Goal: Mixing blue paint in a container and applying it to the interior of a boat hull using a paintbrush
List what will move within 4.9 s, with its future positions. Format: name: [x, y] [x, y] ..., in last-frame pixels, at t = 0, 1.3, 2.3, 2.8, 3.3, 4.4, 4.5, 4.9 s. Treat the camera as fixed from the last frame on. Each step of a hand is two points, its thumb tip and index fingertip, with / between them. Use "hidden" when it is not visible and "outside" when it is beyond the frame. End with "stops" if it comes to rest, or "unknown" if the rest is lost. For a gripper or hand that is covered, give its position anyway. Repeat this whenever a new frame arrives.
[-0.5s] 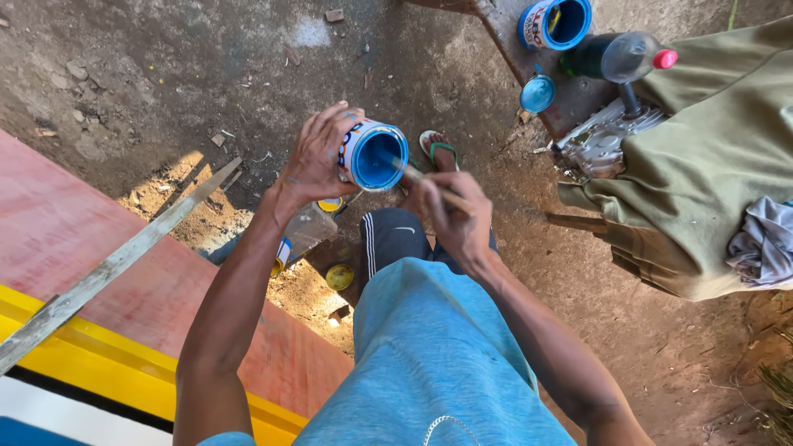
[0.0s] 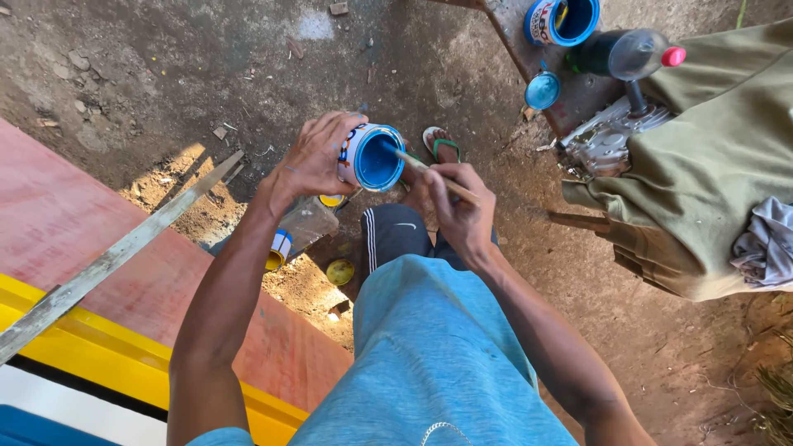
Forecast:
can of blue paint: [373, 156] [414, 111] outside outside outside outside stops
wooden stirring stick: [430, 172] [491, 113] outside outside outside outside outside outside
left hand: [350, 186]/[367, 118] [388, 143]/[408, 71] [470, 30]/outside [490, 9]/outside [501, 1]/outside outside outside [487, 33]/[480, 6]
right hand: [429, 177]/[425, 175] [485, 133]/[482, 135] [597, 45]/[600, 43] [593, 34]/[596, 34] [571, 27]/[574, 23] [530, 30]/[532, 12] [532, 31]/[532, 14] [533, 66]/[535, 54]

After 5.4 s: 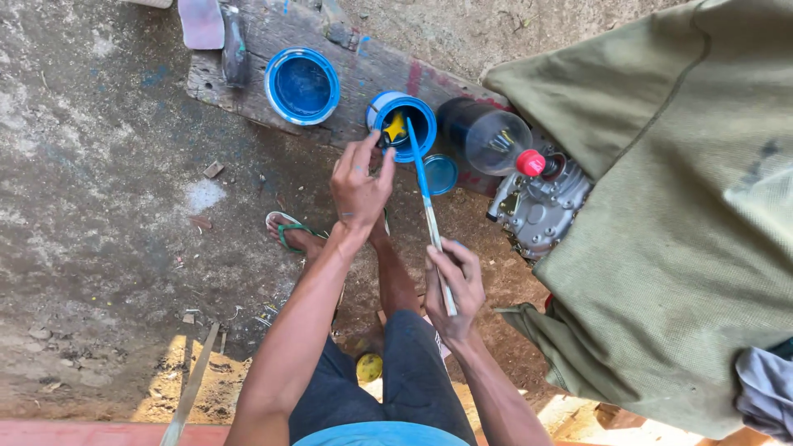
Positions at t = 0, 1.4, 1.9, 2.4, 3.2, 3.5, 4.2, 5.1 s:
wooden stirring stick: [430, 213] [426, 169] stops
round paint can lid: [437, 175] [437, 175] [434, 166] [399, 215] [299, 82] [304, 76] [291, 76] [291, 76]
left hand: [393, 151]/[378, 131] [402, 148]/[390, 130] [379, 201]/[338, 175] [348, 247]/[311, 227] [296, 374]/[265, 365] [292, 373]/[267, 364] [287, 366]/[268, 354] [305, 373]/[310, 355]
right hand: [433, 259]/[430, 251] [430, 203]/[456, 181] [429, 173]/[453, 147] [383, 228]/[405, 194] [273, 110]/[308, 103] [283, 110]/[286, 74] [245, 128]/[272, 71] outside

